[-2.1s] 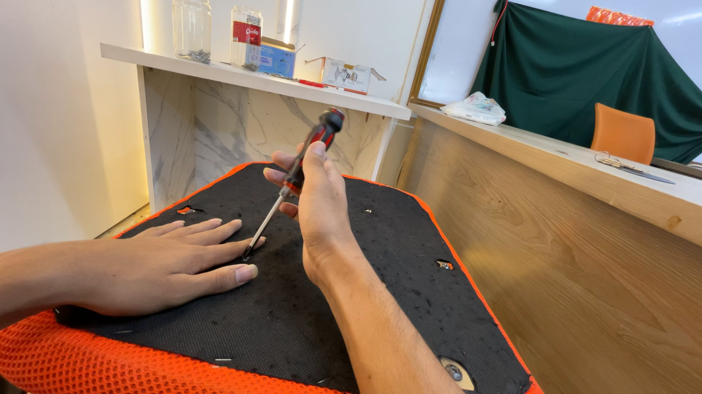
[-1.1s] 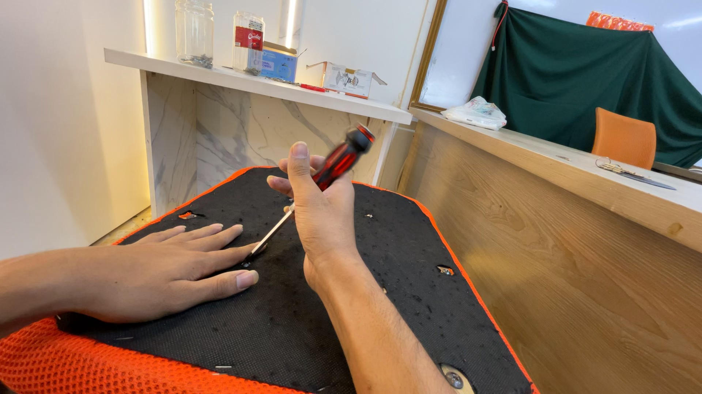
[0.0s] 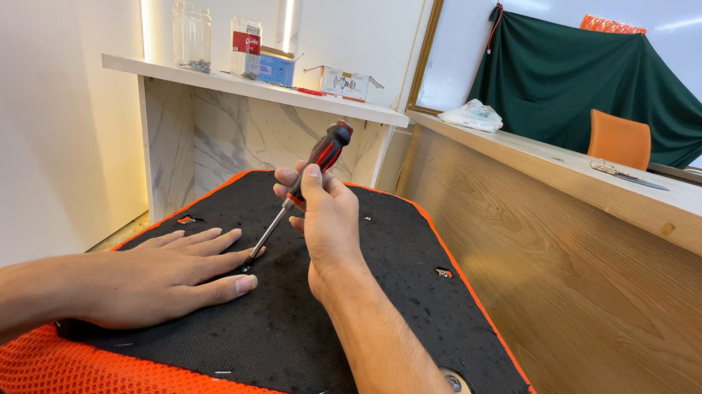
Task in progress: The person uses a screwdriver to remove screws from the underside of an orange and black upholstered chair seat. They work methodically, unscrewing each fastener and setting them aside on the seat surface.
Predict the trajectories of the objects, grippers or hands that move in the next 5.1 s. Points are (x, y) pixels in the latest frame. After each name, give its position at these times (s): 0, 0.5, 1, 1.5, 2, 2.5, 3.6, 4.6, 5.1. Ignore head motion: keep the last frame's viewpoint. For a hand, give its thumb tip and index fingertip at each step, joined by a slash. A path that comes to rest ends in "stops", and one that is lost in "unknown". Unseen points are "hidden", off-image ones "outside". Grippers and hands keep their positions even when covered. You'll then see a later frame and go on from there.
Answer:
red and black screwdriver: (306, 180) (314, 181) (322, 194) (314, 188) (324, 193) (314, 183) (296, 177) stops
left hand: (227, 292)/(256, 265) (230, 293)/(260, 268) (234, 286)/(250, 254) (231, 289)/(259, 262) (251, 268)/(249, 257) (252, 268)/(247, 268) (248, 269)/(243, 264) (255, 267)/(250, 260) (255, 265)/(248, 260)
right hand: (314, 164)/(295, 167) (301, 159)/(301, 170) (306, 168)/(298, 174) (302, 169)/(299, 172) (316, 169)/(313, 175) (297, 181)/(316, 166) (278, 181)/(285, 183) (307, 161)/(287, 170) (316, 155)/(296, 151)

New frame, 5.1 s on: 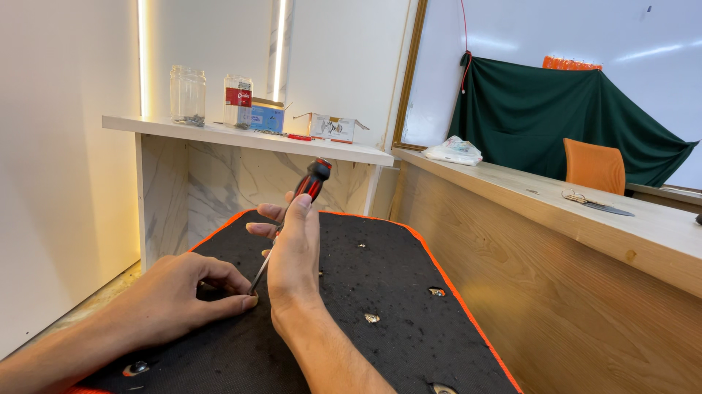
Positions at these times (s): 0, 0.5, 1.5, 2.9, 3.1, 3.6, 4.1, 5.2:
red and black screwdriver: (291, 217) (307, 217) (297, 229) (286, 223) (303, 234) (296, 231) stops
left hand: (252, 304)/(245, 299) (260, 303)/(252, 298) (261, 312)/(261, 302) stops
right hand: (305, 196)/(287, 193) (319, 199)/(301, 194) (307, 212)/(290, 209) (278, 208)/(272, 217) (299, 218)/(288, 225) (308, 218)/(289, 219) (304, 211)/(284, 212) (299, 213)/(284, 213)

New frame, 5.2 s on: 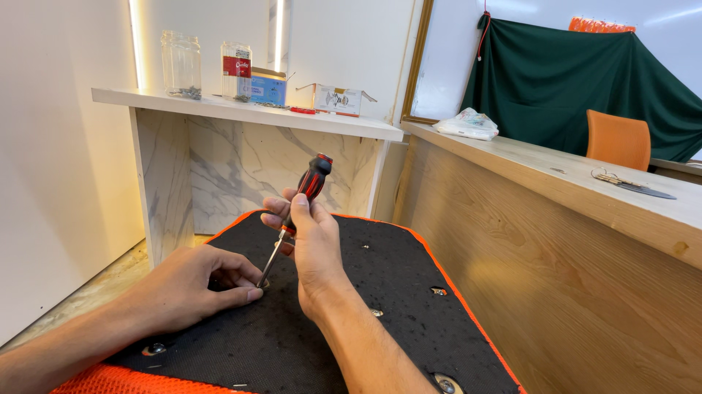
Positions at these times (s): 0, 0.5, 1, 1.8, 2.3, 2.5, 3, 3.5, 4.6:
red and black screwdriver: (296, 210) (299, 210) (310, 217) (303, 214) (303, 216) (292, 209) (293, 210) (301, 212) (294, 207)
left hand: (261, 293)/(260, 283) (262, 293)/(261, 284) (261, 292)/(261, 280) (241, 304)/(249, 276) stops
right hand: (302, 193)/(285, 193) (292, 190)/(293, 195) (300, 197)/(291, 199) (288, 196)/(287, 202) (298, 201)/(291, 201) (287, 190)/(278, 196) (303, 192)/(285, 190) (293, 189)/(291, 196) (292, 196)/(278, 203)

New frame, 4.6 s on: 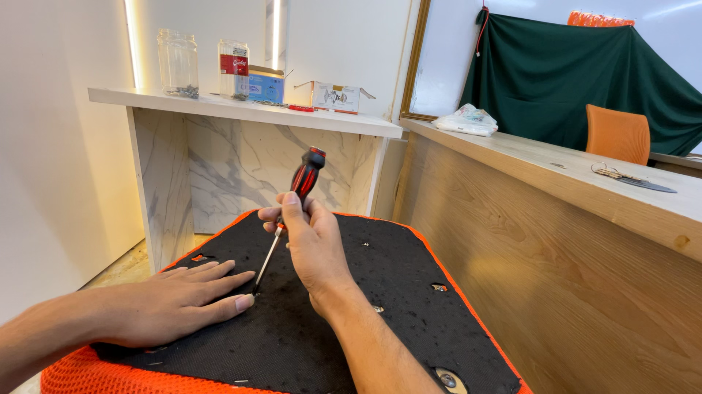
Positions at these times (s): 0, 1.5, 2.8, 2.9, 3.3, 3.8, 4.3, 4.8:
red and black screwdriver: (292, 205) (314, 222) (310, 222) (312, 216) (367, 219) (364, 219) (371, 239) (358, 232)
left hand: (238, 304)/(244, 272) (239, 303)/(244, 273) (241, 303)/(244, 272) (240, 302)/(244, 273) (272, 293)/(266, 268) (331, 266)/(324, 262) (325, 269)/(327, 261) (321, 267)/(326, 259)
right hand: (289, 193)/(275, 200) (309, 194)/(296, 206) (312, 201)/(298, 211) (317, 197)/(303, 200) (373, 201)/(361, 206) (362, 199)/(365, 212) (385, 197)/(382, 211) (387, 204)/(366, 210)

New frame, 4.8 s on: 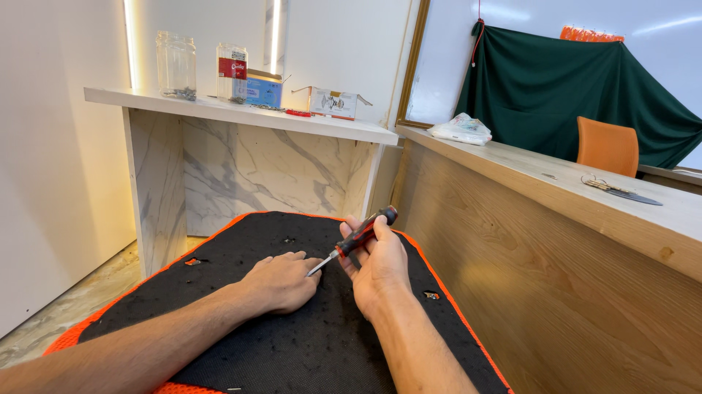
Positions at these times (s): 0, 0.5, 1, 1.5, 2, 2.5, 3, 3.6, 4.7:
right hand: (383, 212)/(362, 218) (374, 205)/(368, 211) (387, 200)/(372, 212) (381, 206)/(360, 207) (372, 198)/(363, 205) (397, 211)/(367, 219) (369, 202)/(362, 206) (395, 207)/(373, 210) (382, 212)/(369, 209)

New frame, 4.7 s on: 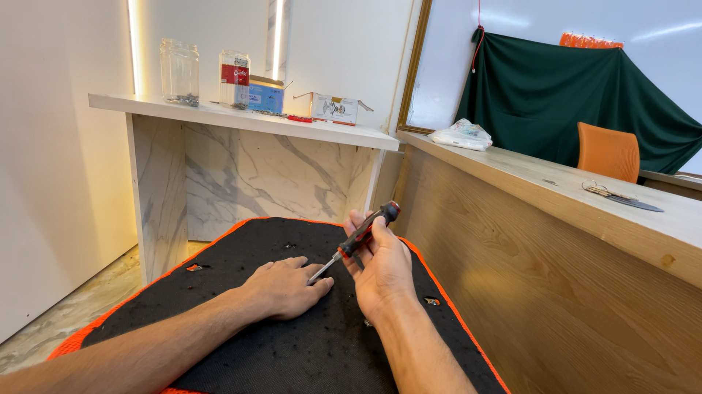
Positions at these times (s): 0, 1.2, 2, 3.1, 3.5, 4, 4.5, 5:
red and black screwdriver: (356, 240) (363, 237) (360, 239) (360, 271) (368, 274) (365, 247) (372, 258) (358, 235)
right hand: (384, 216)/(370, 213) (389, 206)/(377, 209) (355, 233)/(362, 241) (408, 237)/(397, 253) (412, 236)/(406, 244) (382, 214)/(373, 226) (406, 224)/(394, 233) (379, 205)/(370, 210)

